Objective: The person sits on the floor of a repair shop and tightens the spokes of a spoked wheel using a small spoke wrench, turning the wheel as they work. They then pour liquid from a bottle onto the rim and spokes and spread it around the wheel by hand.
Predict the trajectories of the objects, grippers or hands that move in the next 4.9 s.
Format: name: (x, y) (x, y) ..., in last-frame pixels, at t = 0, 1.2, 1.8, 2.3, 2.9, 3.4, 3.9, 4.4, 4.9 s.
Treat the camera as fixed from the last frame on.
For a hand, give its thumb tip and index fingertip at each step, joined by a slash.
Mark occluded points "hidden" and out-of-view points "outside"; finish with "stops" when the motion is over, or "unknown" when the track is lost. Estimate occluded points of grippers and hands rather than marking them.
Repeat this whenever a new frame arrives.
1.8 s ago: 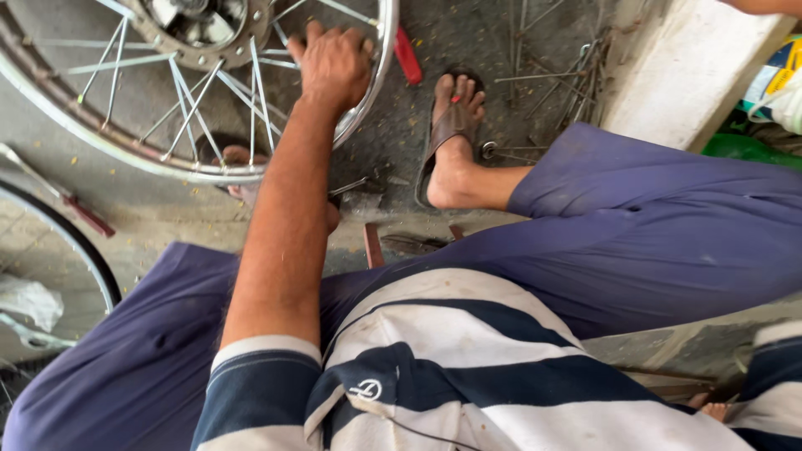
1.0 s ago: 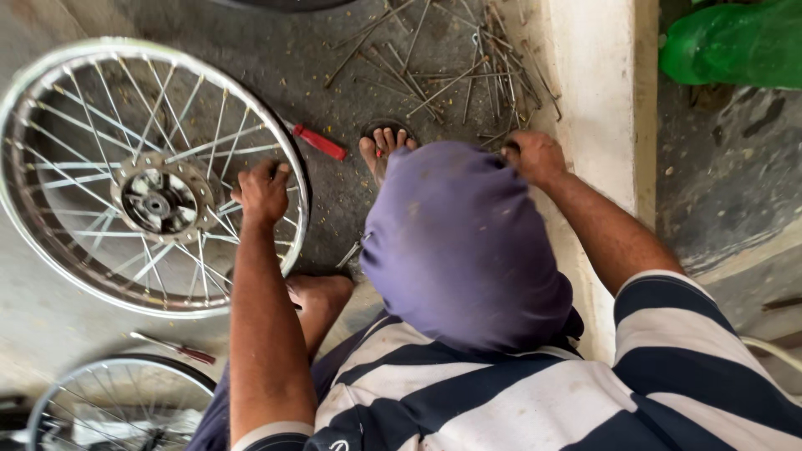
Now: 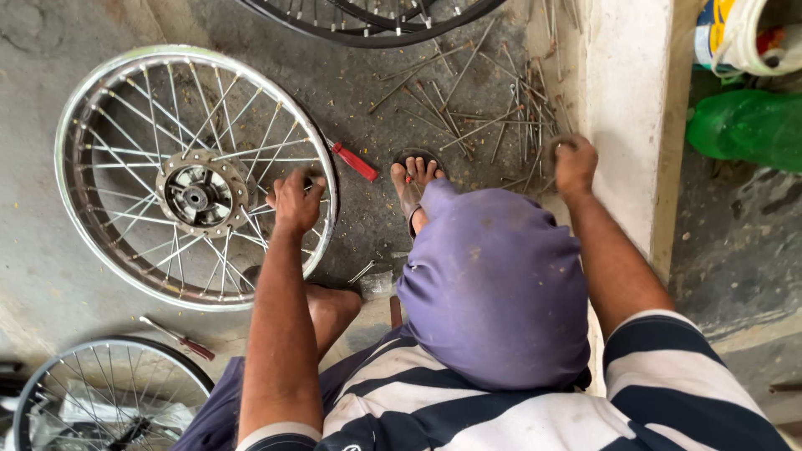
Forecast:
silver spoked wheel: (195, 182) (217, 169) (208, 175) (178, 207) (188, 323) (168, 335) (173, 336) (166, 340) (64, 420)
thin metal spoke: hidden hidden (501, 66) (457, 59) (320, 34) (257, 191) (255, 178) (249, 166) (177, 264)
left hand: (324, 181)/(322, 178) (333, 158)/(332, 160) (353, 188)/(326, 182) (302, 220)/(304, 216) (292, 328)/(291, 324) (287, 348)/(283, 341) (291, 352)/(289, 345) (282, 359)/(278, 347) (137, 423)/(77, 432)
right hand: (557, 144)/(553, 133) (520, 95)/(524, 88) (527, 106)/(527, 99) (585, 120)/(584, 110) (377, 116)/(358, 95) (292, 215)/(290, 200) (299, 183)/(281, 171) (288, 176)/(278, 157) (186, 264)/(174, 257)

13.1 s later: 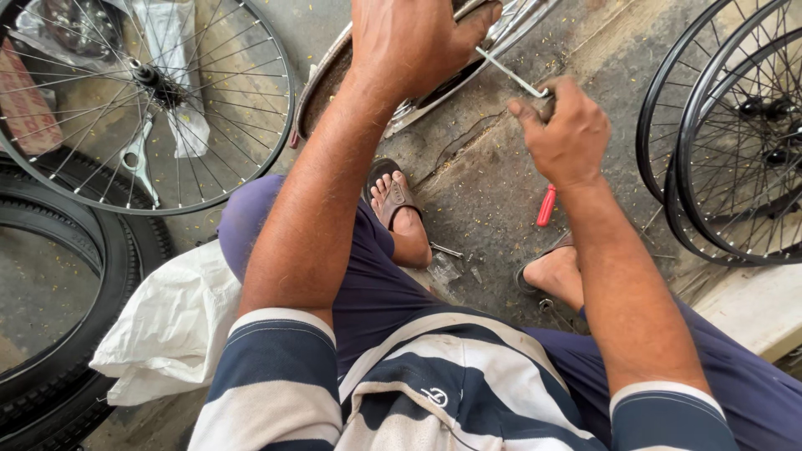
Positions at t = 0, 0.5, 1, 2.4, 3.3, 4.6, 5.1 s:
silver spoked wheel: hidden (430, 62) hidden (486, 124) (459, 146) stops
right hand: (521, 93)/(539, 107) (529, 81)/(524, 108) (547, 56)/(544, 68) (598, 173)/(559, 180) (542, 214)/(536, 205) (523, 229)/(526, 223) (524, 224)/(533, 217)

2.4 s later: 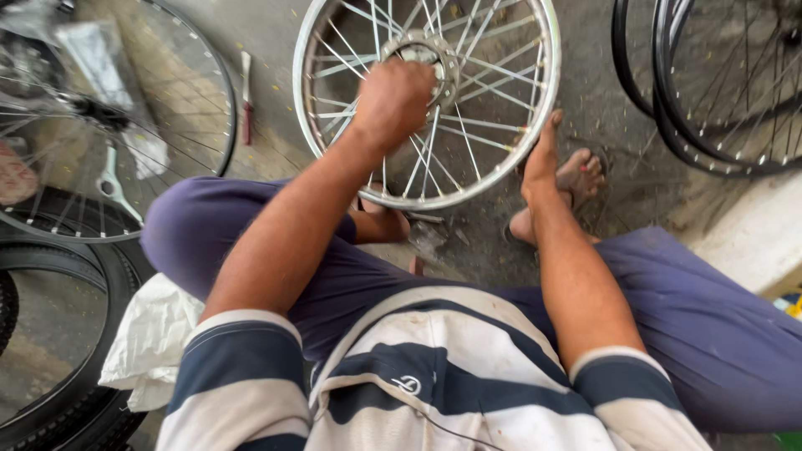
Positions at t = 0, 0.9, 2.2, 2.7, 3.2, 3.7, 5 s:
silver spoked wheel: (426, 75) (415, 104) (413, 105) (413, 104) (415, 87) (414, 88) (417, 79)
left hand: (421, 88)/(421, 90) (492, 162)/(474, 138) (493, 159)/(483, 158) (493, 161)/(483, 156) stops
right hand: (562, 104)/(524, 120) (518, 160)/(512, 151) (500, 180)/(503, 173) (501, 174)/(510, 164) (498, 170)/(516, 160) stops

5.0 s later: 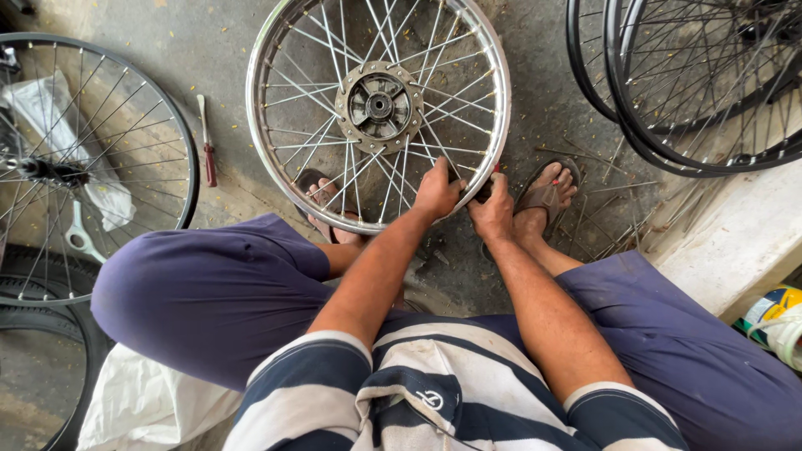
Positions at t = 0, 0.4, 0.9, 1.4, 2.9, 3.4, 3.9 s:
left hand: (468, 181)/(451, 171) (467, 178)/(448, 169) (464, 180)/(447, 167) (442, 179)/(430, 164) (454, 184)/(449, 178) (460, 185)/(459, 182) (450, 206)/(452, 188)
right hand: (464, 189)/(486, 175) (462, 186)/(485, 174) (461, 188)/(483, 172) (475, 234)/(488, 203) unknown

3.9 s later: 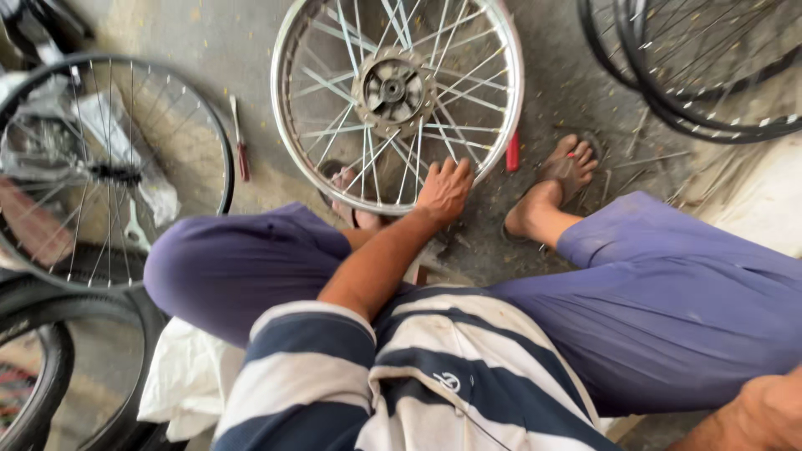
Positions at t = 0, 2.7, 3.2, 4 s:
silver spoked wheel: (396, 93) (421, 76) (441, 77) (460, 65)
small dark bottle with green nozzle cap: hidden hidden (530, 62) (508, 49)
left hand: (467, 188)/(469, 170) (312, 225)/(297, 223) (364, 133)/(352, 145) (374, 133)/(368, 148)

